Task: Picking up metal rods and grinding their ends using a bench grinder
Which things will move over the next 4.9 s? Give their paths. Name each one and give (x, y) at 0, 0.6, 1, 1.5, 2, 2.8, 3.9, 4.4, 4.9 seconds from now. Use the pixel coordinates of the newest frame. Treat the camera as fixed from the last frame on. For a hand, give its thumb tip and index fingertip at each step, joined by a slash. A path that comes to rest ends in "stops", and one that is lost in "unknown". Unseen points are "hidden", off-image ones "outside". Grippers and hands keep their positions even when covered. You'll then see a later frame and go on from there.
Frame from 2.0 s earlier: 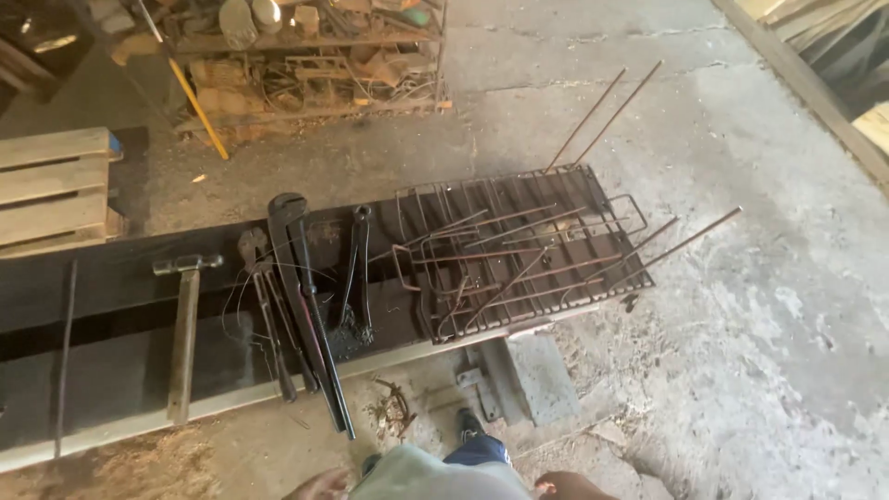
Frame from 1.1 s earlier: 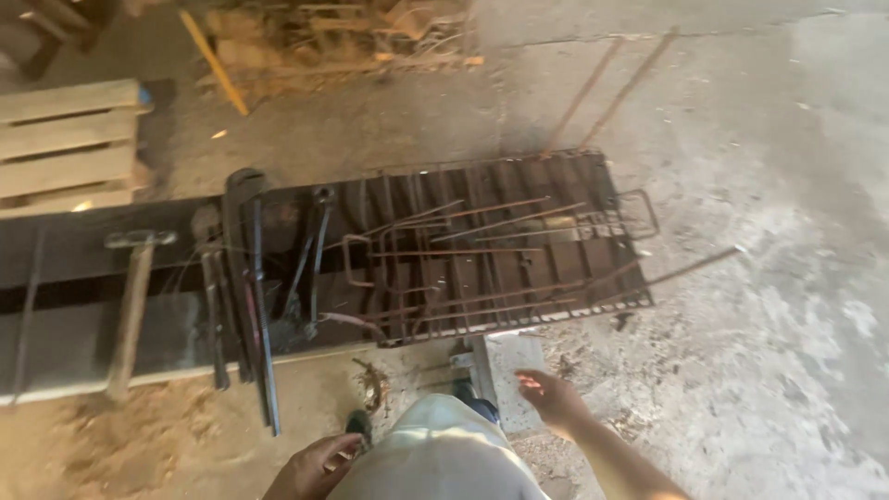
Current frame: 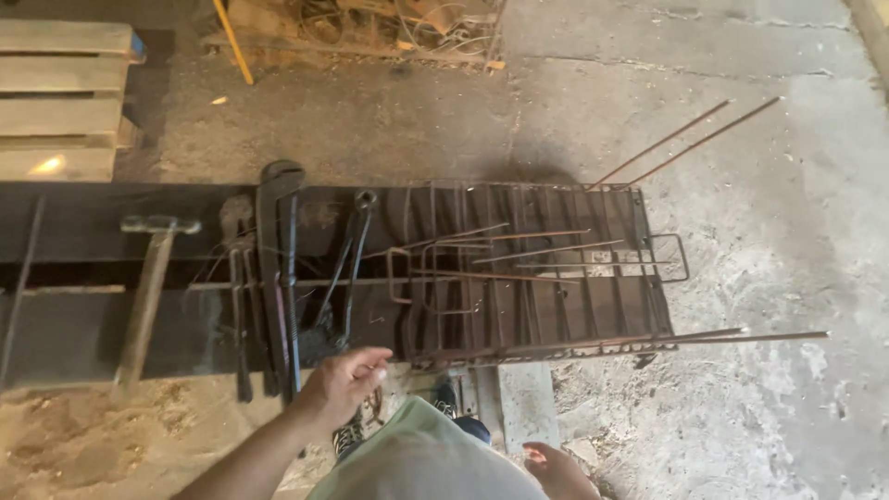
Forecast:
thin rusty metal rod: (496, 276) (496, 276) (508, 279) (511, 282) (502, 287) (402, 265) (252, 327) (358, 389) (503, 473)
left hand: (379, 374)/(389, 356) (456, 286)/(461, 270) (444, 280)/(464, 276) (460, 284)/(464, 281) (472, 300)/(464, 306) (332, 318)/(333, 321) (260, 420)/(273, 407) unknown
right hand: (524, 463)/(522, 447) (575, 499)/(570, 495) outside outside outside/(555, 492) (520, 469)/(515, 459) (513, 457)/(508, 446) (496, 464)/(487, 445) outside

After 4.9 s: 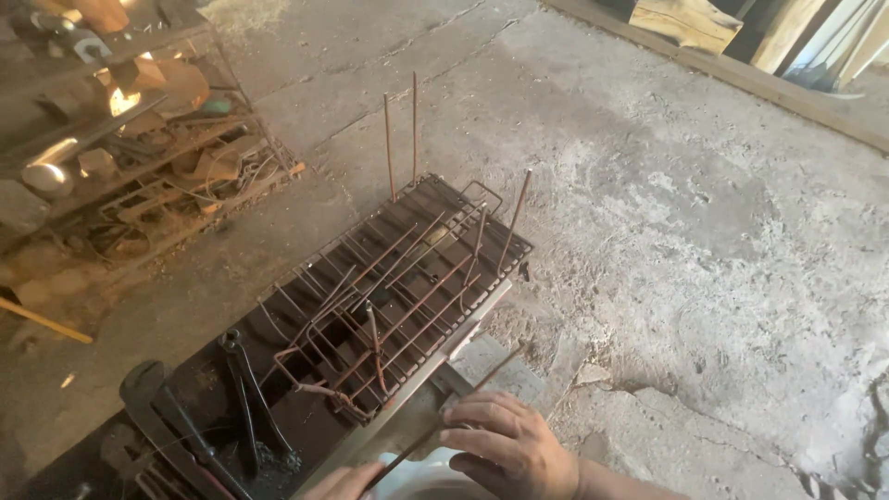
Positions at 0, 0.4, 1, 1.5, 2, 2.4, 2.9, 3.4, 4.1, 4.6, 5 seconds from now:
thin rusty metal rod: (444, 421) (521, 372) (567, 210) (543, 200) (544, 196) (543, 198) (543, 203) (546, 196) (549, 202) (550, 195) (545, 201)
left hand: (375, 498)/(388, 459) (441, 444)/(446, 401) (471, 375)/(467, 355) (482, 347)/(477, 331) (485, 334)/(480, 323) (489, 316)/(481, 309) (497, 269)/(487, 253) (493, 257)/(484, 249) (491, 260)/(478, 243) (489, 254)/(477, 235) (485, 259)/(477, 249)
right hand: (454, 464)/(440, 438) (485, 395)/(482, 391) (550, 223)/(540, 219) (535, 211)/(527, 206) (534, 206)/(529, 202) (537, 209)/(529, 204) (539, 210)/(533, 200) (540, 204)/(534, 199) (553, 208)/(548, 206) (537, 208)/(532, 203) (535, 213)/(530, 208)

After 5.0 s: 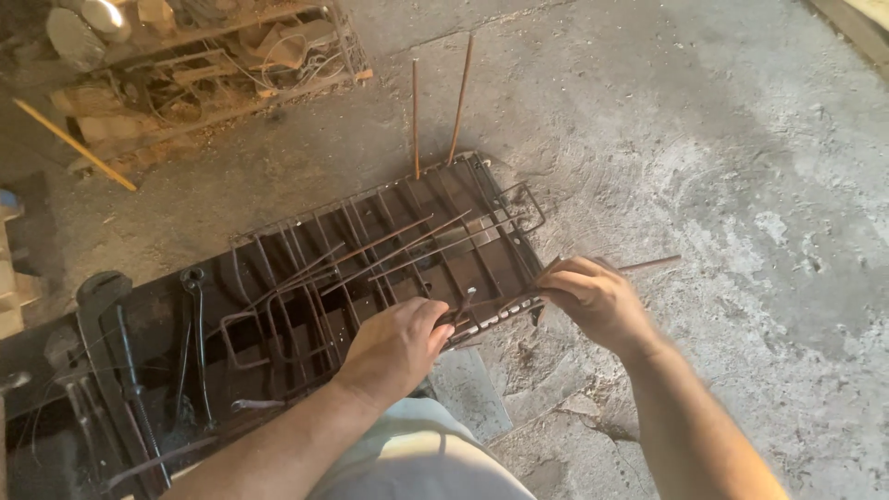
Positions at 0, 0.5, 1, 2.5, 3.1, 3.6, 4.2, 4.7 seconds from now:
thin rusty metal rod: (558, 286) (587, 286) (640, 241) (531, 274) (535, 281) (530, 274) (543, 267) (533, 276)
left hand: (448, 333)/(447, 312) (448, 317)/(449, 302) (439, 301)/(444, 282) (446, 336)/(436, 338) (446, 332)/(440, 320) (454, 332)/(444, 312) (446, 331)/(444, 301) (447, 333)/(442, 313)
right hand: (539, 295)/(534, 288) (554, 293)/(556, 289) (571, 241)/(575, 252) (535, 278)/(524, 274) (536, 285)/(526, 279) (540, 276)/(526, 274) (539, 278)/(525, 267) (535, 276)/(519, 273)

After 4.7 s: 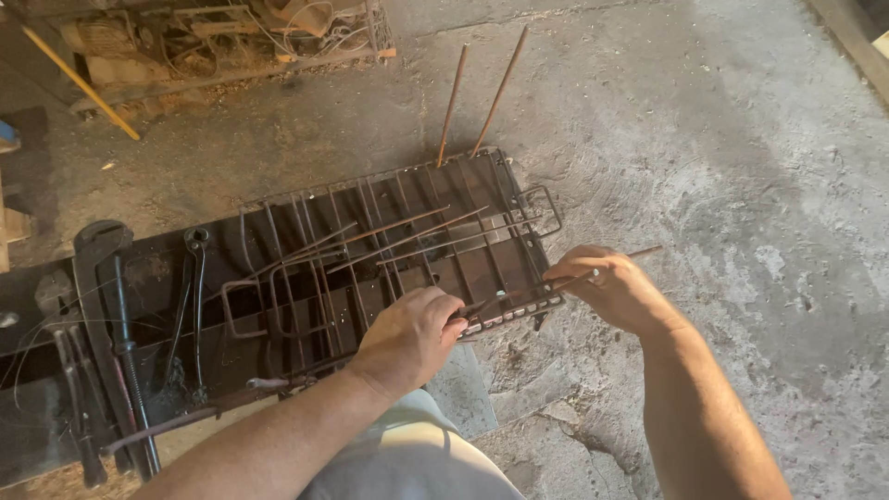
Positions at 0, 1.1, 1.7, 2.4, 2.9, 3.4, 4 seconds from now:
thin rusty metal rod: (558, 282) (575, 288) (579, 285) (585, 284) stops
left hand: (464, 329)/(461, 308) (476, 324)/(465, 322) (479, 329)/(475, 319) stops
right hand: (560, 282)/(543, 277) (570, 291)/(560, 284) (578, 290)/(571, 273) (577, 292)/(577, 277) stops

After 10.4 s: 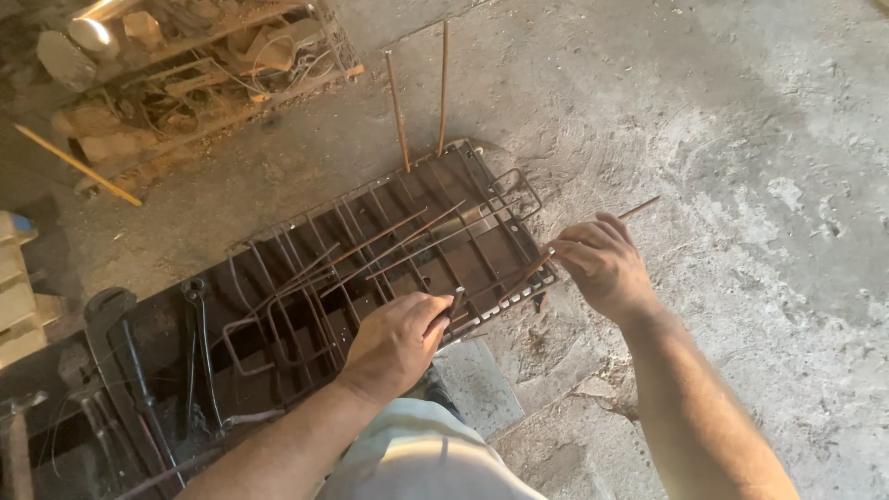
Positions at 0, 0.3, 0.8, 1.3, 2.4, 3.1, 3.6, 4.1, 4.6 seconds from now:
thin rusty metal rod: (550, 256) (561, 257) (611, 322) (625, 451) (640, 290) (596, 257) (563, 255) (587, 222) (583, 234)
left hand: (448, 319)/(451, 305) (442, 320)/(440, 296) (400, 384)/(399, 352) (352, 468)/(369, 446) (391, 443)/(397, 432) outside/(427, 486) outside (488, 437)/(482, 418) (453, 443)/(453, 430)
right hand: (553, 259)/(549, 249) (575, 256)/(569, 249) (617, 327)/(614, 324) (624, 454)/(626, 449) (636, 292)/(631, 289) (566, 267)/(548, 258) (545, 268)/(538, 263) (554, 250)/(569, 256) (557, 256)/(549, 254)

